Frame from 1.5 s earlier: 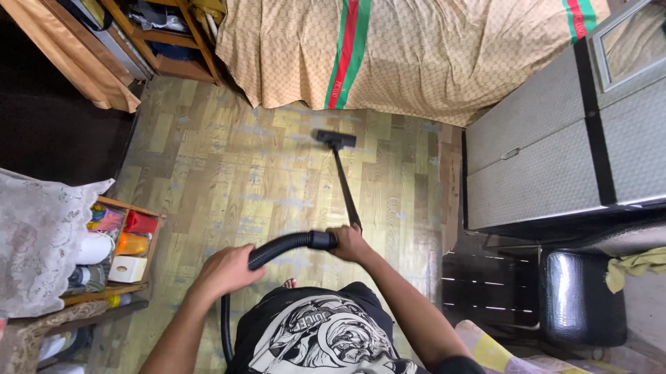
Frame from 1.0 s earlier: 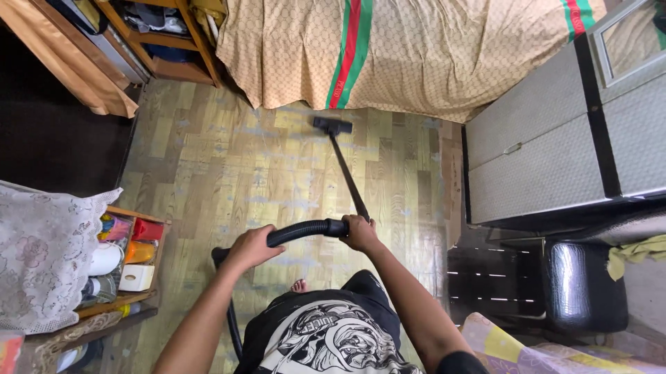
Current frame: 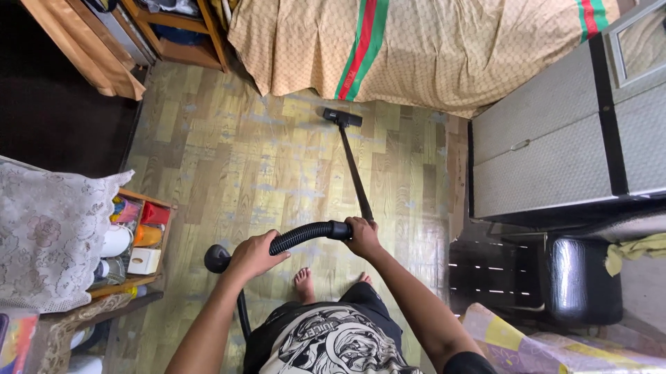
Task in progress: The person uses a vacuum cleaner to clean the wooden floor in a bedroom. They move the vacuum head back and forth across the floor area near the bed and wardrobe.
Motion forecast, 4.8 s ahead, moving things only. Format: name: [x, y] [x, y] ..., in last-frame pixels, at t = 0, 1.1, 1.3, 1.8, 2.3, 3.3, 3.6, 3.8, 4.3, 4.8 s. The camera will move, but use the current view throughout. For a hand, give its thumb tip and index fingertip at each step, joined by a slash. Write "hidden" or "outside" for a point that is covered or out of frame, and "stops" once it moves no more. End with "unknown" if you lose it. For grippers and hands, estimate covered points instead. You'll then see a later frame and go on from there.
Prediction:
black vacuum cleaner wand with hose and floor head: [354, 172] [346, 174] [340, 205] [326, 152] [294, 187] [275, 178] [281, 147] [277, 167] [280, 159] [306, 194]
left hand: [288, 257]/[279, 244] [283, 272]/[271, 255] [270, 315]/[258, 293] [264, 225]/[255, 213] [201, 274]/[202, 252] [182, 256]/[178, 241] [199, 227]/[194, 217] [190, 254]/[184, 240] [197, 232]/[192, 222] [231, 273]/[222, 256]
right hand: [343, 241]/[345, 228] [330, 236]/[329, 220] [334, 270]/[330, 258] [322, 202]/[323, 190] [293, 253]/[290, 241] [278, 243]/[274, 229] [274, 208]/[276, 195] [275, 236]/[276, 231] [277, 225]/[275, 219] [311, 273]/[309, 265]

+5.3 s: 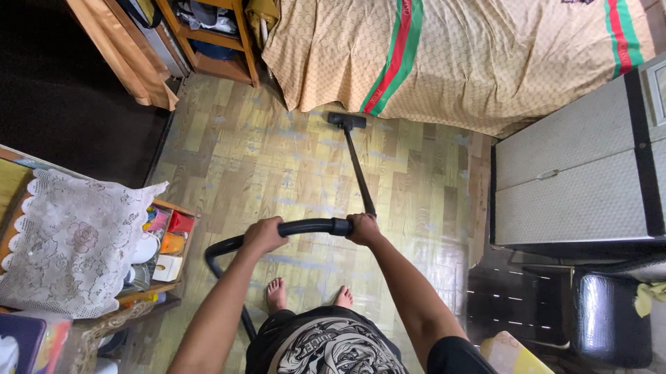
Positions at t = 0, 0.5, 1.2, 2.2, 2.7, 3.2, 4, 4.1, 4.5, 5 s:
black vacuum cleaner wand with hose and floor head: [358, 172] [385, 227] [392, 211] [396, 228] [399, 177] [401, 238] [441, 230] [447, 240] [441, 187] [460, 245]
left hand: [288, 242]/[284, 230] [315, 306]/[320, 288] [320, 291]/[314, 282] [318, 313]/[315, 298] [330, 223]/[326, 214] [340, 305]/[330, 290] [370, 305]/[373, 292] [376, 318]/[380, 304] [381, 236]/[376, 228] [395, 322]/[393, 300]
right hand: [347, 237]/[347, 226] [389, 309]/[385, 302] [384, 282]/[378, 280] [386, 310]/[380, 301] [380, 232]/[382, 221] [399, 317]/[396, 308] [440, 299]/[436, 301] [448, 315]/[448, 313] [424, 243]/[425, 232] [455, 327]/[448, 314]

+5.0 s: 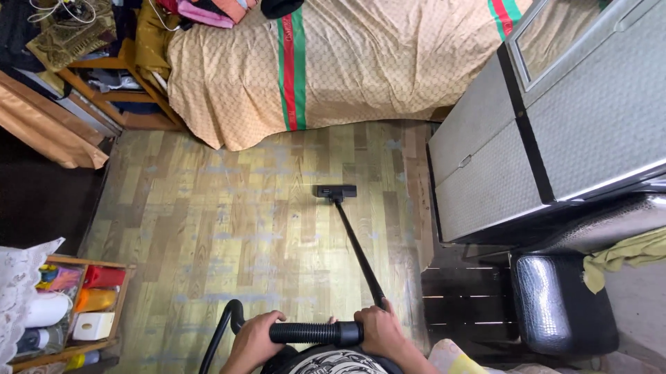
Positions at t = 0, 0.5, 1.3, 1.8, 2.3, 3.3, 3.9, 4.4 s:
black vacuum cleaner wand with hose and floor head: [358, 250] [355, 190] [364, 203] [365, 248] [370, 185] [400, 194] [424, 244] [424, 209]
left hand: [285, 345]/[283, 322] [289, 248]/[284, 238] [301, 265]/[299, 258] [290, 319]/[297, 309] [308, 243]/[305, 233] [332, 267]/[329, 257] [355, 298]/[356, 298] [356, 278]/[353, 275]
right hand: [364, 340]/[357, 327] [350, 242]/[349, 233] [366, 261]/[363, 258] [371, 332]/[371, 325] [370, 240]/[370, 228] [390, 255]/[387, 244] [432, 318]/[424, 311] [422, 274]/[417, 265]

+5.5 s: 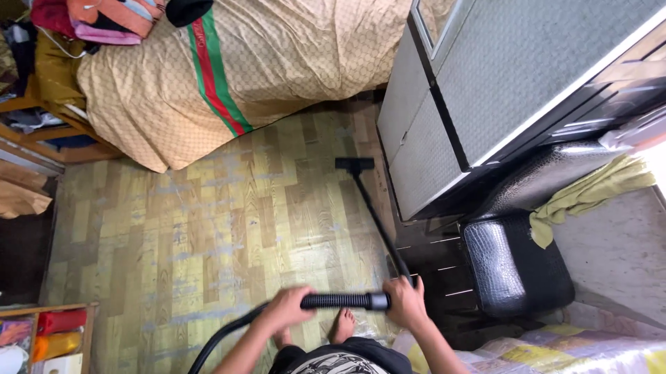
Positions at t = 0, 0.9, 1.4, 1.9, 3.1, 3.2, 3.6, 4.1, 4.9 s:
black vacuum cleaner wand with hose and floor head: [381, 229] [368, 221] [355, 176] [312, 247] [285, 197] [280, 192] [260, 235] [256, 193] [250, 223]
left hand: [314, 315]/[315, 300] [295, 320]/[296, 313] [296, 275]/[293, 270] [237, 343]/[241, 328] [229, 296]/[227, 287] [224, 288]/[222, 280] [180, 340]/[179, 325] [191, 281]/[191, 272] [191, 305]/[191, 291]
right hand: [391, 311]/[386, 294] [385, 298]/[376, 287] [357, 227]/[357, 213] [341, 307]/[331, 296] [300, 243]/[294, 239] [299, 239]/[291, 237] [272, 295]/[259, 284] [273, 239]/[269, 231] [272, 278]/[266, 265]

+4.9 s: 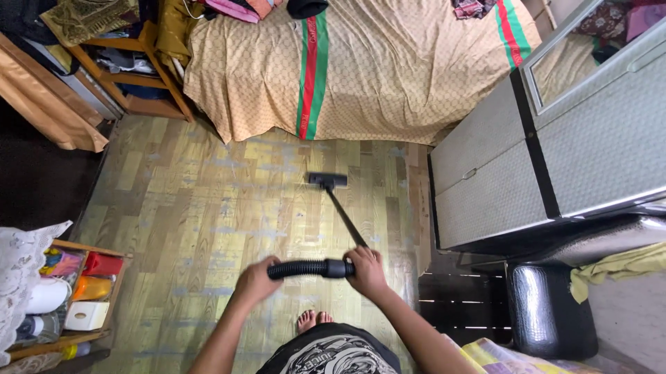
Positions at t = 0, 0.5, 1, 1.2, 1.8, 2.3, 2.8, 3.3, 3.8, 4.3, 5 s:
black vacuum cleaner wand with hose and floor head: [346, 219] [346, 219] [346, 199] [341, 177] [302, 222] [296, 204] [283, 208] [270, 218] [276, 194] [253, 235] [240, 195]
left hand: [285, 282]/[282, 269] [277, 306]/[275, 294] [285, 269]/[279, 259] [279, 250]/[277, 242] [221, 297]/[222, 282] [206, 287]/[209, 271] [202, 288]/[206, 274] [177, 318]/[188, 296] [205, 281]/[203, 271] [146, 342]/[149, 320] [163, 286]/[162, 276]
right hand: [349, 275]/[346, 262] [348, 283]/[341, 274] [343, 239]/[338, 232] [339, 217]/[333, 212] [299, 280]/[295, 269] [294, 264]/[292, 252] [285, 270]/[278, 255] [267, 291]/[262, 284] [280, 257]/[279, 244] [246, 316]/[247, 297] [247, 260]/[246, 246]

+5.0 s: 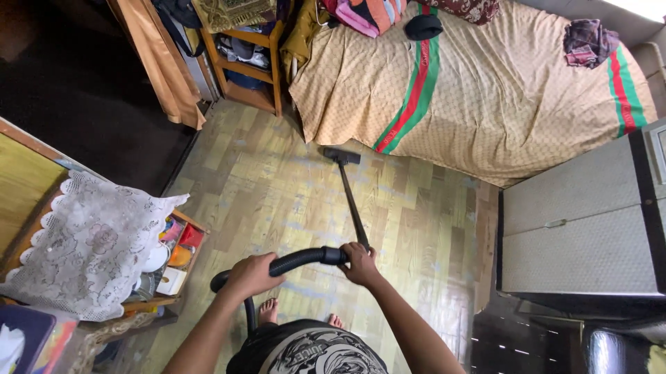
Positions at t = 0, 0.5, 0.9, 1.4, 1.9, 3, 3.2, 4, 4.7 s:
black vacuum cleaner wand with hose and floor head: [352, 205] [324, 222] [329, 191] [301, 224] [320, 184] [328, 206] [334, 232] [365, 221] [364, 206]
left hand: [284, 280]/[277, 269] [236, 280]/[234, 268] [263, 263]/[258, 257] [206, 291]/[208, 273] [252, 242]/[248, 229] [254, 266]/[252, 250] [265, 294]/[269, 269] [334, 268]/[342, 252] [318, 254]/[327, 243]
right hand: [340, 267]/[341, 253] [314, 276]/[313, 266] [321, 250]/[324, 241] [286, 290]/[286, 279] [310, 243]/[314, 229] [324, 266]/[323, 259] [337, 296]/[333, 288] [351, 271]/[350, 260] [338, 263]/[344, 248]

